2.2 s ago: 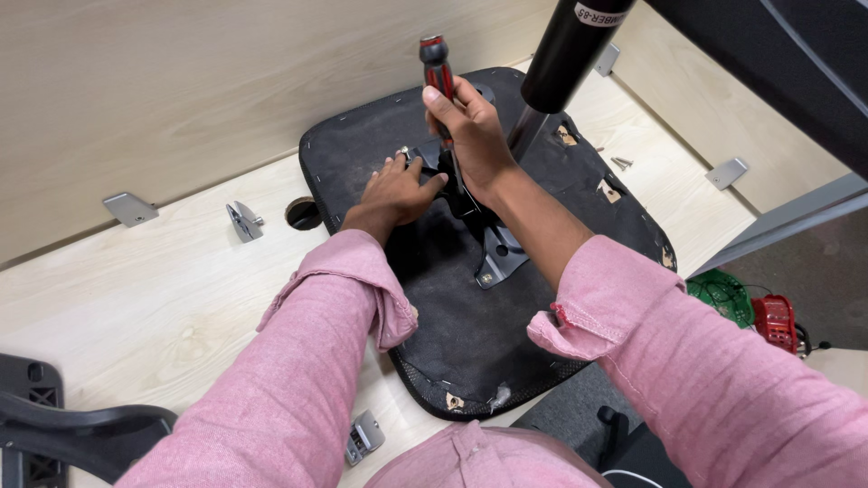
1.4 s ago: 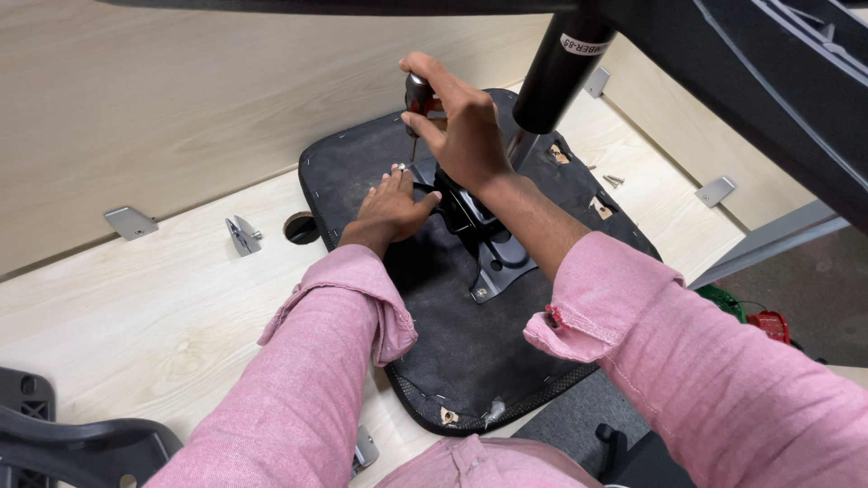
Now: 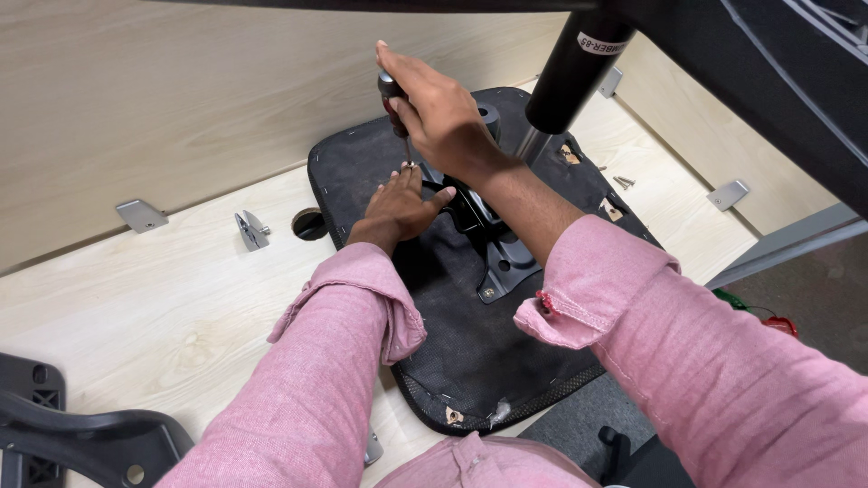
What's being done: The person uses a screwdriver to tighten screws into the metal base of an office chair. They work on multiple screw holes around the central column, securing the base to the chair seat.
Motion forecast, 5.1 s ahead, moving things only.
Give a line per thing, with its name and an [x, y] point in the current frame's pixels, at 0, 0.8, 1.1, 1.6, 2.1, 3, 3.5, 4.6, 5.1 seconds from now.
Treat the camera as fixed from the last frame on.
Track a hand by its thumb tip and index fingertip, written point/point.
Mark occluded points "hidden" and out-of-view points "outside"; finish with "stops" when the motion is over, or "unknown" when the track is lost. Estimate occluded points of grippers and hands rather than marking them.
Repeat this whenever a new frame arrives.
red and black screwdriver: [399, 119] [394, 111] [387, 108] [381, 109] [371, 115] [433, 121] [489, 188] [563, 257] [571, 254]
left hand: [452, 190]/[415, 165] [451, 190]/[415, 164] [452, 190]/[415, 164] [453, 189]/[414, 163] [450, 189]/[413, 162] [432, 185]/[412, 166] [416, 183]/[402, 178] [418, 195]/[395, 206] [435, 192]/[402, 202]
right hand: [391, 97]/[374, 41] [371, 90]/[364, 60] [369, 80]/[345, 30] [368, 86]/[347, 45] [360, 99]/[335, 67] [426, 106]/[441, 81] [507, 214]/[545, 211] [607, 256]/[597, 226] [621, 207]/[615, 188]

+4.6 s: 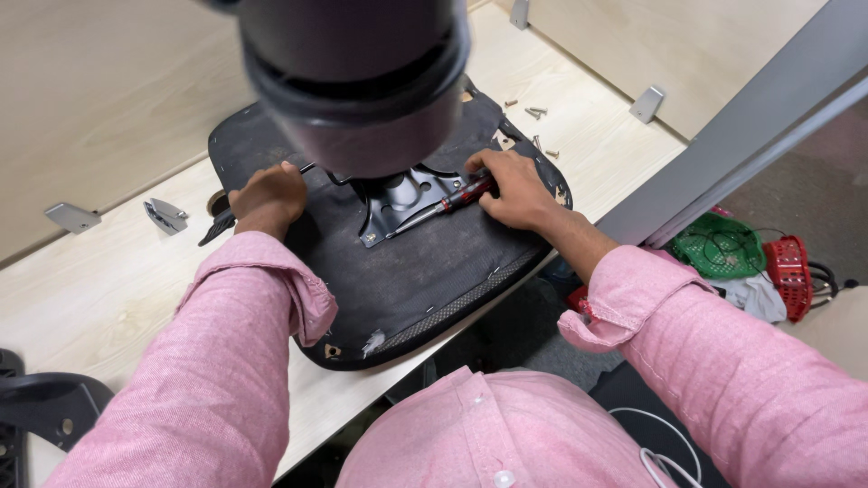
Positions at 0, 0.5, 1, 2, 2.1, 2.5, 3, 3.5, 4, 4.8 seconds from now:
black-handled screwdriver: hidden hidden [492, 99] [490, 94] [489, 86] [485, 70] [467, 115] [359, 195] [260, 136] [268, 72]
left hand: [287, 165]/[281, 181] [300, 159]/[282, 175] [319, 143]/[285, 141] [316, 144]/[306, 148] [316, 144]/[307, 148] [312, 144]/[298, 150] [304, 143]/[293, 147] [304, 152]/[278, 151] [306, 152]/[294, 140] [309, 162]/[305, 138]
right hand: [486, 196]/[471, 168] [494, 146]/[487, 129] [511, 110]/[502, 97] [506, 107]/[500, 93] [505, 103]/[504, 89] [504, 85]/[507, 82] [461, 163]/[450, 141] [395, 238]/[385, 203] [281, 141]/[264, 106] [271, 58]/outside

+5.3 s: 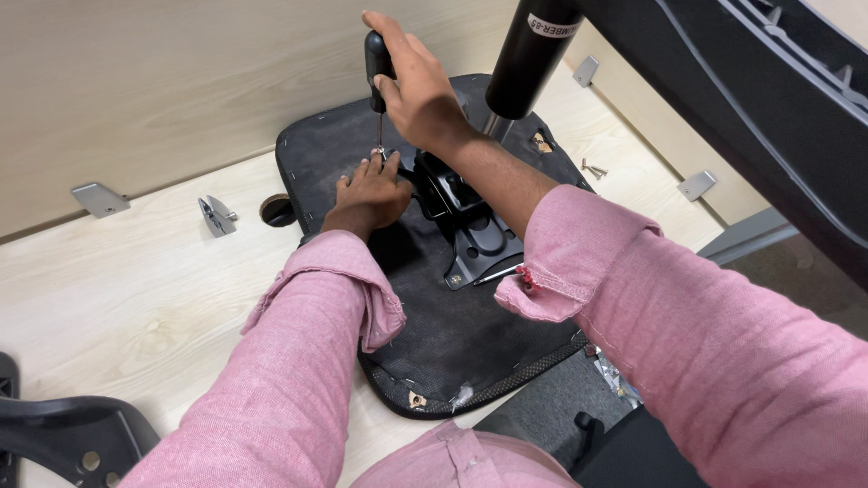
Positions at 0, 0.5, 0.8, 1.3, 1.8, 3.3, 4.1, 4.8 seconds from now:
black-handled screwdriver: [378, 92] [377, 94] [370, 89] [363, 91] [366, 80] [351, 90] stops
right hand: [382, 78]/[370, 13] [379, 81]/[359, 21] [368, 68]/[354, 3] [361, 72]/outside [353, 39]/outside [336, 55]/[307, 0] [322, 71]/[300, 32] [323, 80]/[317, 35]

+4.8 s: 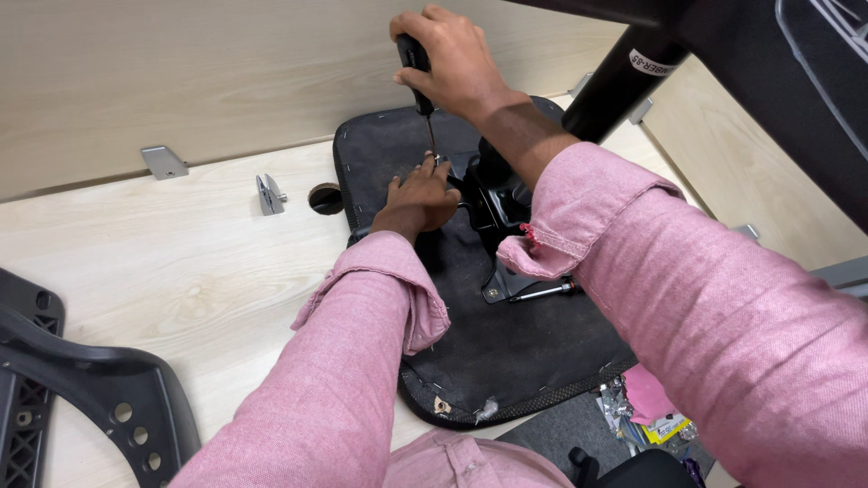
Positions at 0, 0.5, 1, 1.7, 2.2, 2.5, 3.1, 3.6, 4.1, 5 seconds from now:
left hand: [451, 193]/[443, 160] [450, 192]/[447, 177] [452, 190]/[448, 179] [453, 192]/[452, 191] [453, 194]/[454, 187] [453, 194]/[454, 185] [453, 191]/[454, 189] [452, 191]/[453, 189] [450, 192]/[448, 185] [448, 190]/[446, 185]
right hand: [397, 79]/[399, 35] [397, 66]/[391, 37] [404, 70]/[407, 43] [416, 69]/[404, 48] [422, 70]/[413, 51] [417, 67]/[412, 48] [399, 78]/[408, 50] [406, 58]/[427, 33] [400, 62]/[419, 25] [405, 69]/[421, 32]

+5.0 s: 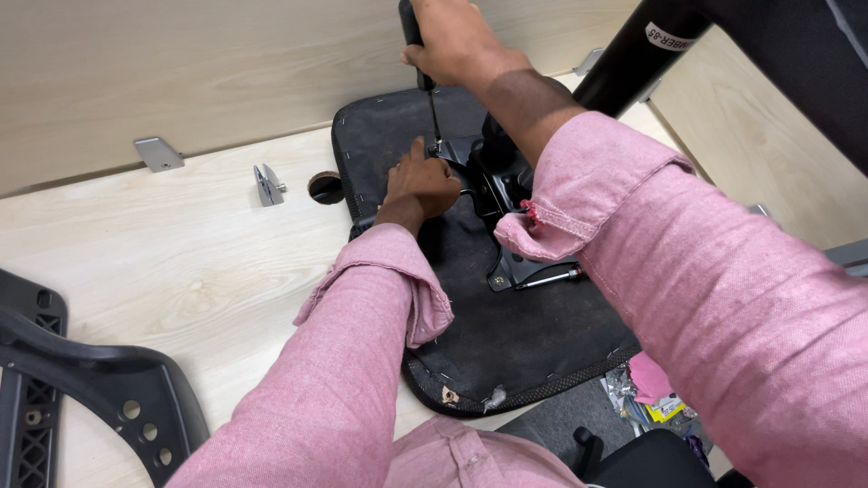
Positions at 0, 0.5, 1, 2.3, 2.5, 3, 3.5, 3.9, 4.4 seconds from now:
black-handled screwdriver: [423, 75] [494, 137] [500, 211] [506, 220] [504, 217] [503, 226] [505, 224] [530, 250] [516, 256]
small silver screw: [439, 144] [450, 154] [456, 156] hidden hidden hidden [455, 153] [458, 146] [463, 153]
left hand: [450, 181]/[448, 176] [456, 165]/[441, 149] [453, 151]/[449, 136] [465, 174]/[456, 174] [455, 178]/[443, 178] [457, 151]/[454, 147] [465, 170]/[435, 144] [456, 168]/[442, 146] [466, 173]/[456, 148]
right hand: [403, 56]/[418, 17] [488, 138]/[521, 110] [502, 230]/[527, 214] [512, 241]/[535, 225] [512, 240]/[536, 223] [511, 253]/[529, 231] [510, 279]/[520, 242] [549, 284]/[551, 252] [530, 286]/[536, 261]

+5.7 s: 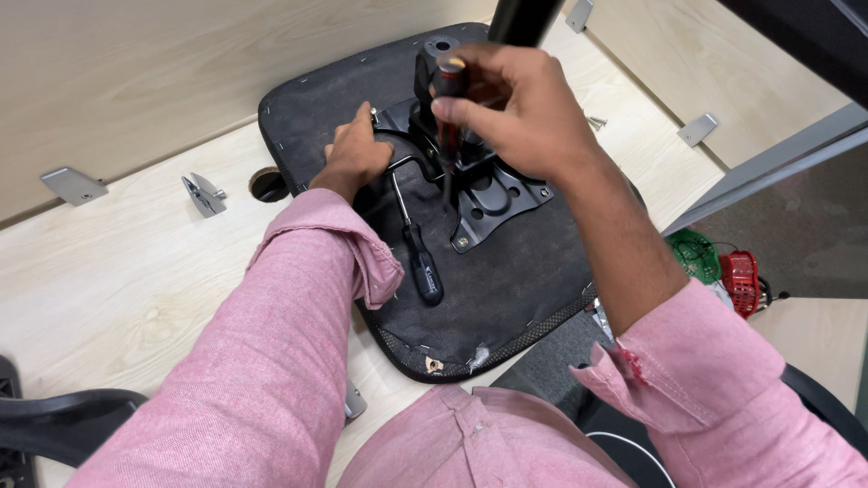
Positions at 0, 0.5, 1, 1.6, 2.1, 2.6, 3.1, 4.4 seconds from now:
red and black screwdriver: [449, 129] [380, 38] [371, 42] [346, 19] [356, 16] [347, 32] [342, 35] [349, 38]
left hand: [382, 152]/[359, 106] [382, 157]/[360, 109] [377, 156]/[360, 105] [374, 158]/[366, 106] [371, 158]/[367, 105] [374, 98]/[337, 47] [371, 51]/[349, 45] [375, 51]/[353, 41]
right hand: [442, 112]/[441, 68] [391, 22]/outside [372, 17]/outside outside outside [345, 13]/outside [330, 30]/outside [326, 13]/outside

